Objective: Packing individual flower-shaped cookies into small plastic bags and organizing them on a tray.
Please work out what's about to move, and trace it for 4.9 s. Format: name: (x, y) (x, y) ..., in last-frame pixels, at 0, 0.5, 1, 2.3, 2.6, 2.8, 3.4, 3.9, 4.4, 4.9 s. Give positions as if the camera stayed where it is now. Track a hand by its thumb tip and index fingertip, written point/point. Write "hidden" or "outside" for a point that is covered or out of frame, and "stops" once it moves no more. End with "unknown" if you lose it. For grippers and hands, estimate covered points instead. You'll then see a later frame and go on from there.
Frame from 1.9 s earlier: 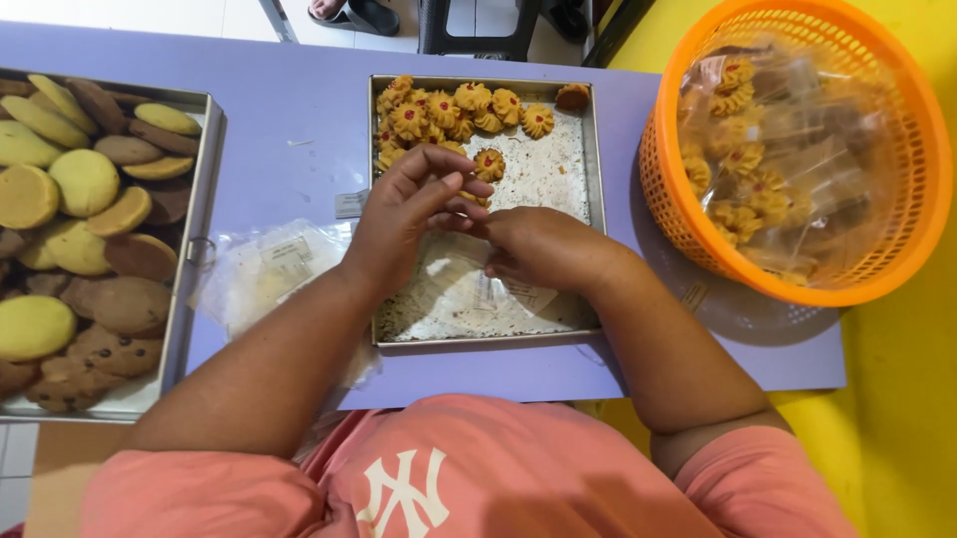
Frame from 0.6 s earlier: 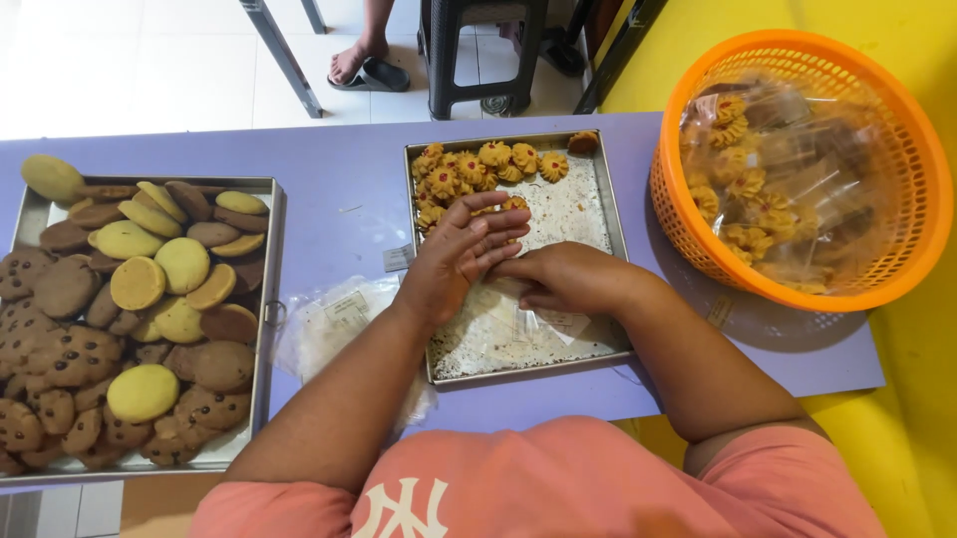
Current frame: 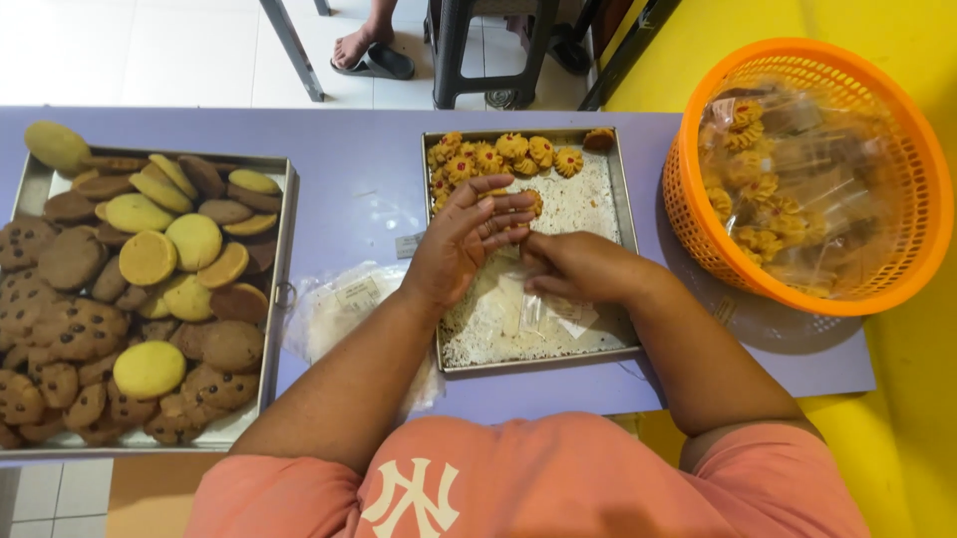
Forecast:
small clear plastic bag: (516, 284) (519, 273) (541, 260) (528, 201) (529, 219) (527, 215) (527, 247) (526, 260) (546, 267) (534, 277)
left hand: (494, 203)/(511, 184) (530, 229)/(533, 196) (541, 243)/(542, 212) (515, 213)/(511, 216) (517, 215)/(493, 212) (512, 211)/(513, 211) (529, 227)/(519, 247) (534, 229)/(518, 234) (548, 249)/(533, 253) (544, 248)/(529, 263)
right hand: (528, 292)/(532, 266) (527, 255)/(527, 247) (546, 221)/(543, 213) (547, 222)/(564, 186) (538, 233)/(555, 181) (539, 232)/(558, 175) (537, 242)/(540, 212) (541, 232)/(541, 230) (558, 225)/(561, 227) (538, 258)/(543, 225)

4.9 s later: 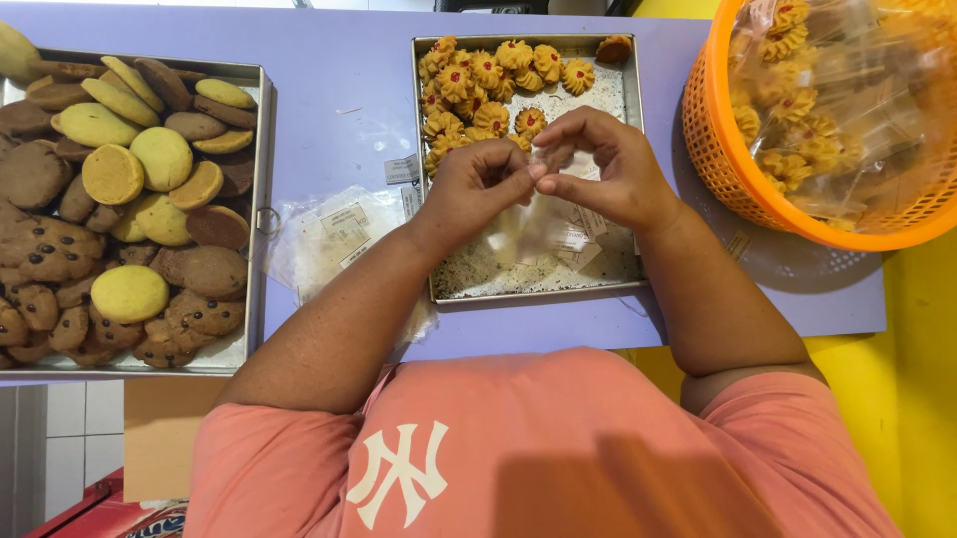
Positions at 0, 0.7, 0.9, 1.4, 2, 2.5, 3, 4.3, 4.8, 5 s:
small clear plastic bag: (532, 206) (497, 230) (497, 140) (511, 136) (521, 154) (539, 161) (544, 154) (487, 96) stops
flower cookie with dark brown base: (613, 49) (613, 49) (613, 49) (613, 49) (613, 49) (613, 49) (613, 49) (607, 53) (562, 89) (520, 95)
left hand: (542, 174)/(527, 191) (515, 144)/(518, 183) (448, 105)/(506, 108) (496, 124)/(498, 80) (498, 129)/(539, 109) (510, 153)/(550, 127) (521, 142)/(536, 123) (443, 85)/(474, 80) stops
right hand: (536, 185)/(541, 147) (544, 218)/(509, 213) (555, 167)/(519, 149) (560, 181)/(509, 157) (547, 213)/(502, 141) (540, 227)/(499, 144) (518, 218)/(502, 139) (640, 58)/(615, 53) (579, 83)/(594, 66) (531, 90)/(533, 94)

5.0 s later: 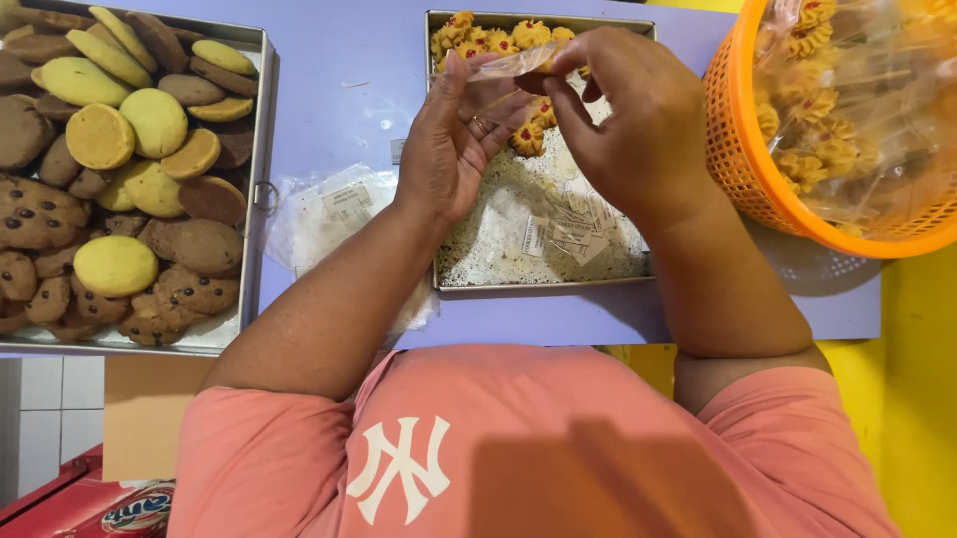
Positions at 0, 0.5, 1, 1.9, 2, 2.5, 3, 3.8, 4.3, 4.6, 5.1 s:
small clear plastic bag: (505, 78) (511, 103) (510, 61) (512, 59) (512, 59) (513, 59) (519, 66) (527, 86) stops
flower cookie with dark brown base: (541, 76) (508, 97) (480, 89) (481, 88) (481, 90) (481, 90) (490, 97) (513, 113) (522, 124) (535, 126) hidden
golden flower cookie: (596, 62) (596, 62) (596, 62) (608, 51) (607, 49) (603, 53) (576, 60) (551, 68) (542, 77) (543, 80) (537, 88)
left hand: (452, 64)/(490, 61) (473, 73)/(521, 80) (446, 62)/(495, 74) (445, 62)/(497, 71) (446, 62)/(496, 74) (447, 61)/(498, 72) (455, 66)/(508, 71) (485, 84)/(535, 83) (502, 93)/(535, 88) (535, 118)/(536, 78) (543, 130)/(535, 79)
right hand: (554, 72)/(556, 76) (526, 91)/(537, 88) (668, 14)/(651, 14) (617, 52)/(616, 39) (622, 48)/(615, 36) (616, 53)/(612, 40) (605, 62)/(595, 29) (574, 67)/(566, 39) (561, 73)/(568, 49) (560, 75)/(572, 57) (555, 80)/(565, 65)

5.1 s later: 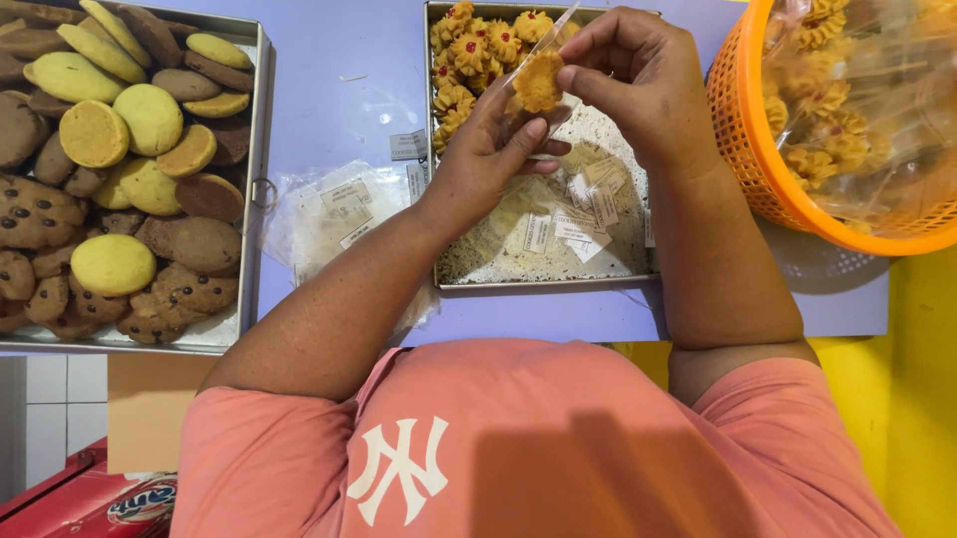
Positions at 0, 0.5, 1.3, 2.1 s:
small clear plastic bag: (535, 82) (524, 80) (526, 89) (518, 117)
golden flower cookie: (538, 82) (515, 92) (515, 91) (511, 128)
left hand: (544, 125)/(537, 72) (538, 117)/(545, 84) (474, 73)/(546, 68) (504, 85)/(537, 69)
right hand: (557, 74)/(568, 58) (546, 89)/(531, 65) (542, 87)/(535, 66) (550, 132)/(508, 113)

